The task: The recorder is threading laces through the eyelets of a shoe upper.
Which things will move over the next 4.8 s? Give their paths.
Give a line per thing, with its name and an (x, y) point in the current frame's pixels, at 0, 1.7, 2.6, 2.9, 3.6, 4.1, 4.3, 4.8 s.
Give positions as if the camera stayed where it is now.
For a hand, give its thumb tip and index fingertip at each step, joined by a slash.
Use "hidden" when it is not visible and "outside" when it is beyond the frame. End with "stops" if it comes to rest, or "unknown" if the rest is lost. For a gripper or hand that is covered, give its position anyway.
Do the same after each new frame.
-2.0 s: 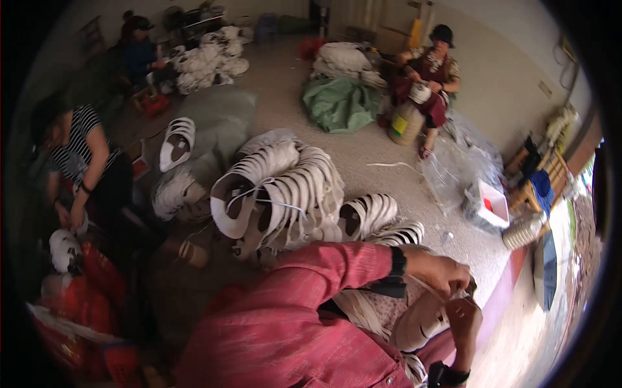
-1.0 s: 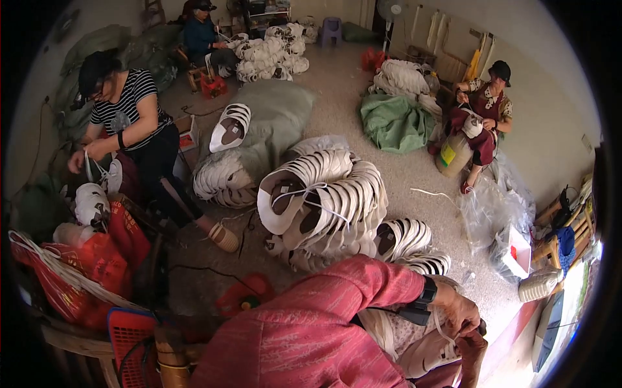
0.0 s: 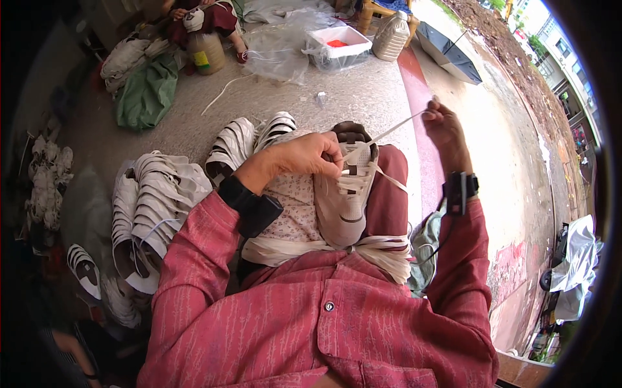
flat white shoelace: (363, 155) (381, 167) (364, 163) (364, 162) (367, 161) (376, 161) (386, 162) (411, 156)
left hand: (340, 176)/(338, 172) (358, 142)/(358, 134) (347, 138)/(351, 129) (351, 164)/(345, 154) (351, 165)/(349, 154) (354, 163)/(350, 153) (353, 161)/(346, 159) (353, 164)/(347, 152)
right hand: (435, 100)/(434, 99) (394, 136)/(388, 120) (394, 143)/(386, 143) (388, 159)/(382, 180) (408, 141)/(393, 149) (425, 133)/(413, 134) (429, 142)/(416, 150) (459, 142)/(446, 144)

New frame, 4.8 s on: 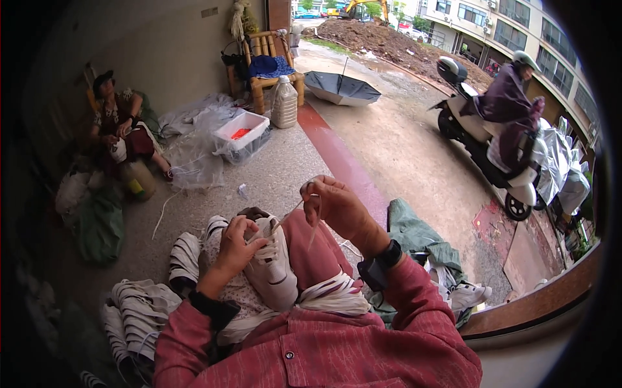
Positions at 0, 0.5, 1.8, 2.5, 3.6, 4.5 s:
beige shoe upper: (269, 262) (268, 266) (264, 261) (255, 253) (266, 265) (266, 266)
flat white shoelace: (286, 217) (323, 203) (246, 221) (261, 231) (269, 243) (275, 244)
left hand: (264, 241)/(256, 234) (255, 237)/(249, 235) (241, 235)/(243, 220) (250, 278)/(265, 285) (267, 231)/(267, 226) (263, 233)/(262, 230)
right hand: (320, 182)/(311, 191) (402, 158)/(382, 154) (254, 190)/(245, 183) (345, 144)/(331, 149) (282, 230)/(281, 236) (271, 231)/(264, 222)

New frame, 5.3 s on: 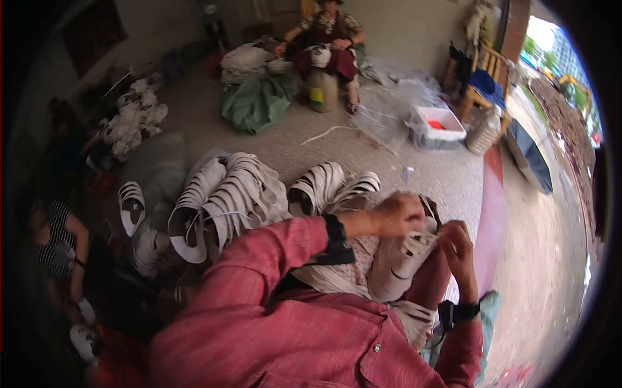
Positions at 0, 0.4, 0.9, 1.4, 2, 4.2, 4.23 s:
flat white shoelace: (420, 241) (421, 236) (420, 234) (420, 234) (423, 236) (387, 202) (387, 202)
left hand: (420, 225)/(417, 218) (419, 231)/(415, 226) (422, 233)/(417, 226) (425, 231)/(421, 228) (425, 228)/(419, 230) (307, 141)/(316, 140) (305, 141)/(314, 140)
right hand: (443, 240)/(443, 231) (443, 237)/(444, 234) (445, 241)/(444, 238) (436, 233)/(444, 232) (437, 245)/(444, 234) (430, 230)/(430, 224) (429, 231)/(428, 225)

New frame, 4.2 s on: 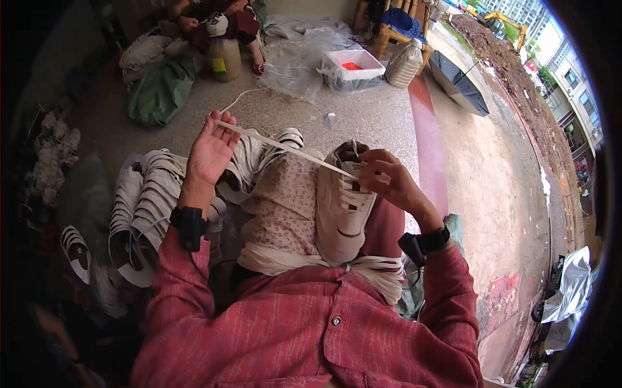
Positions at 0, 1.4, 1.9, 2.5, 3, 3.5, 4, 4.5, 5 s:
flat white shoelace: (313, 159) (353, 189) (354, 191) (354, 181) (350, 176) (360, 180) stops
left hand: (208, 118)/(217, 114) (337, 170)/(333, 175) (339, 169)/(337, 161) (354, 175)/(344, 173) (343, 177)/(339, 168) (341, 176)/(331, 173) (335, 175)/(323, 172) (337, 160)/(334, 168) (340, 187)/(342, 176)
right hand: (368, 179)/(366, 173) (352, 176)/(347, 169) (351, 172)/(351, 169) (374, 146)/(374, 145) (370, 145)/(371, 144) (395, 166)/(395, 156) (376, 187)/(386, 182) (397, 173)/(393, 173) (378, 193)/(372, 185)

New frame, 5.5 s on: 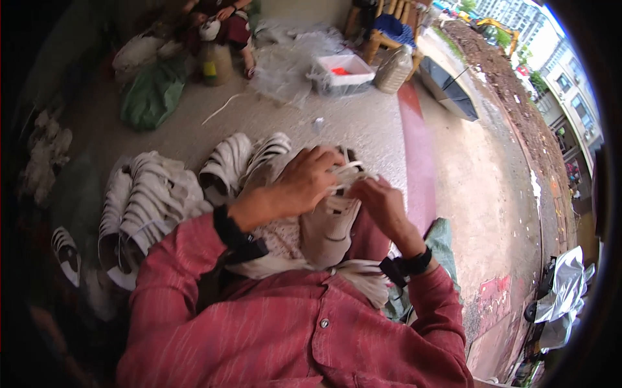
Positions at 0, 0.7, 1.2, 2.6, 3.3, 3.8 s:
beige shoe upper: (330, 213) (331, 211) (322, 210) (330, 213) (331, 209) (361, 201)
flat white shoelace: (346, 178) (343, 184) (333, 179) (342, 186) (337, 184) (377, 195)
left hand: (330, 191)/(331, 183) (325, 198)/(329, 188) (315, 202)/(312, 191) (321, 201)/(310, 192) (310, 143)/(318, 146) (323, 137)/(325, 154)
right hand: (357, 195)/(356, 189) (353, 198)/(356, 190) (346, 203)/(347, 197) (363, 201)/(365, 189) (383, 169)/(367, 164) (379, 167)/(371, 154)

